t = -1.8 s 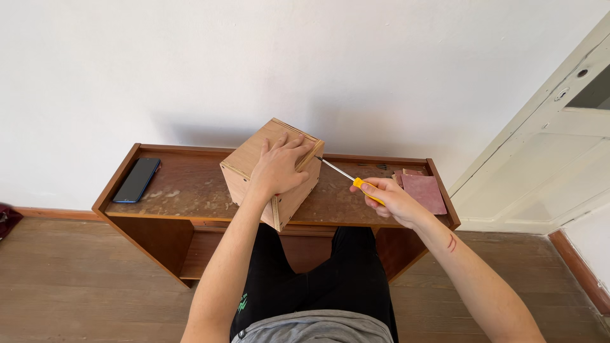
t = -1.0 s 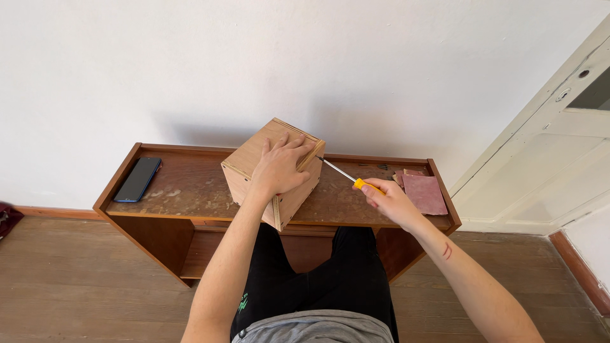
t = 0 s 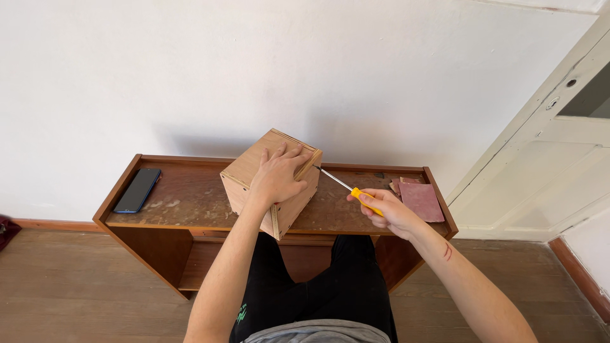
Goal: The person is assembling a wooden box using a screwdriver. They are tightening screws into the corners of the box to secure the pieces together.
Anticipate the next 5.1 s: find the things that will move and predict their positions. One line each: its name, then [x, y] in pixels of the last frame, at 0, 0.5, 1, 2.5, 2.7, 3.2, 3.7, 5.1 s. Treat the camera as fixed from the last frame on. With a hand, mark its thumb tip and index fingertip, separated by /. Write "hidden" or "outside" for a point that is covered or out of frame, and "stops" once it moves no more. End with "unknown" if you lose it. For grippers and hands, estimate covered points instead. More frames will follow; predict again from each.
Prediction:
right hand: [358, 197]/[349, 196] [356, 203]/[355, 188] [360, 200]/[360, 188] [361, 202]/[358, 188] [361, 202]/[359, 187] [362, 199]/[361, 190] stops

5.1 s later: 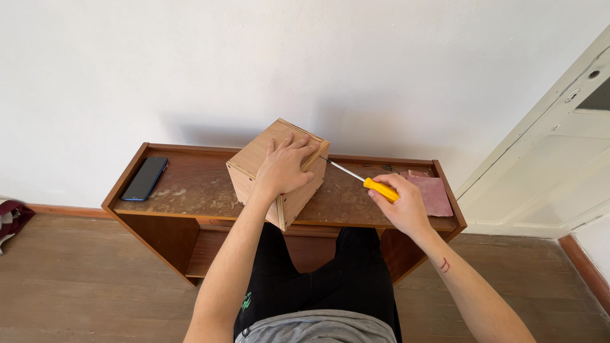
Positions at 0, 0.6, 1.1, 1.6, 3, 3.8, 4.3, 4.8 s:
yellow-handled screwdriver: [365, 181] [364, 183] [377, 193] [371, 189] [372, 190] [371, 191] [363, 202] [374, 183]
plywood box: [278, 172] [278, 172] [278, 172] [278, 172] [278, 172] [278, 172] [286, 172] [295, 170]
left hand: [307, 177]/[318, 147] [307, 178]/[318, 148] [307, 177]/[318, 148] [307, 178]/[316, 149] [306, 177]/[316, 149] [281, 168]/[293, 149] [288, 203]/[280, 162] [320, 192]/[305, 155]
right hand: [371, 192]/[372, 182] [370, 190]/[369, 185] [378, 199]/[382, 199] [372, 184]/[379, 181] [379, 172]/[381, 172] [372, 201]/[376, 196] [370, 207]/[366, 201] [380, 189]/[378, 182]

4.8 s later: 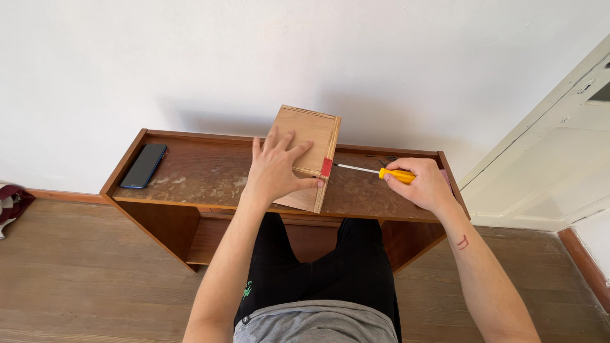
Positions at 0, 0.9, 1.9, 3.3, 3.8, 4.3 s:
yellow-handled screwdriver: [379, 172] [379, 180] [367, 191] [373, 181] stops
left hand: [324, 181]/[309, 143] [316, 160]/[316, 145] [303, 131]/[289, 110] [322, 141]/[315, 120] [319, 142]/[313, 121] [318, 144]/[320, 125]
right hand: [386, 179]/[384, 172] [387, 180]/[380, 189] [375, 197]/[365, 199] [378, 189]/[374, 193] [372, 189]/[369, 187] [374, 197]/[373, 180]

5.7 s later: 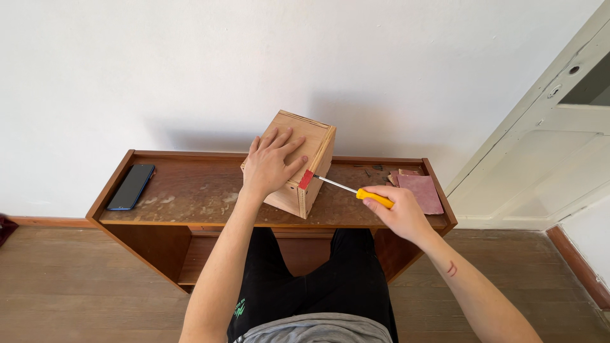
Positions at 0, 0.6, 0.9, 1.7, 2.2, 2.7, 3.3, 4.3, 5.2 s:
right hand: [366, 202]/[360, 194] [369, 198]/[363, 191] [366, 201]/[362, 186] [377, 190]/[363, 192] [368, 204]/[362, 185] [368, 204]/[361, 186] [370, 199]/[366, 186] [369, 204]/[364, 188] [378, 192]/[368, 203]

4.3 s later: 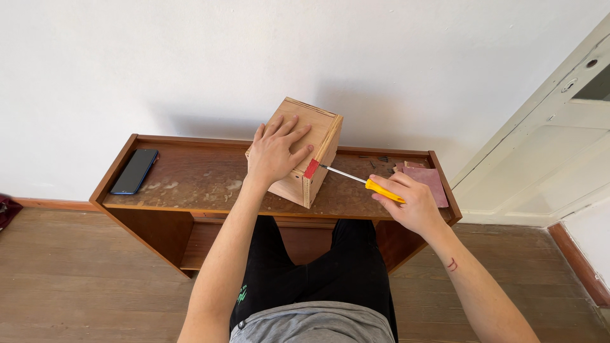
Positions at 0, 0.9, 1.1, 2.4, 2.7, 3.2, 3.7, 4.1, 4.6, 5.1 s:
right hand: [374, 195]/[370, 179] [383, 183]/[373, 194] [376, 189]/[371, 182] [379, 192]/[377, 178] [384, 186]/[376, 191] [384, 186]/[375, 189] [377, 195]/[374, 184] [383, 188]/[372, 186] [382, 185]/[369, 186] [384, 182]/[372, 188]

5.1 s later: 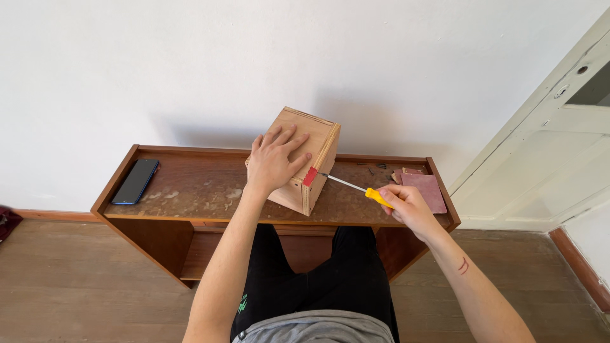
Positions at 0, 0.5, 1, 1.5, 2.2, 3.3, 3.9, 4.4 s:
right hand: [382, 190]/[371, 195] [373, 201]/[372, 188] [374, 203]/[370, 189] [378, 203]/[371, 197] [377, 206]/[373, 194] [378, 202]/[375, 190] [383, 195]/[373, 195] [382, 195]/[369, 201]

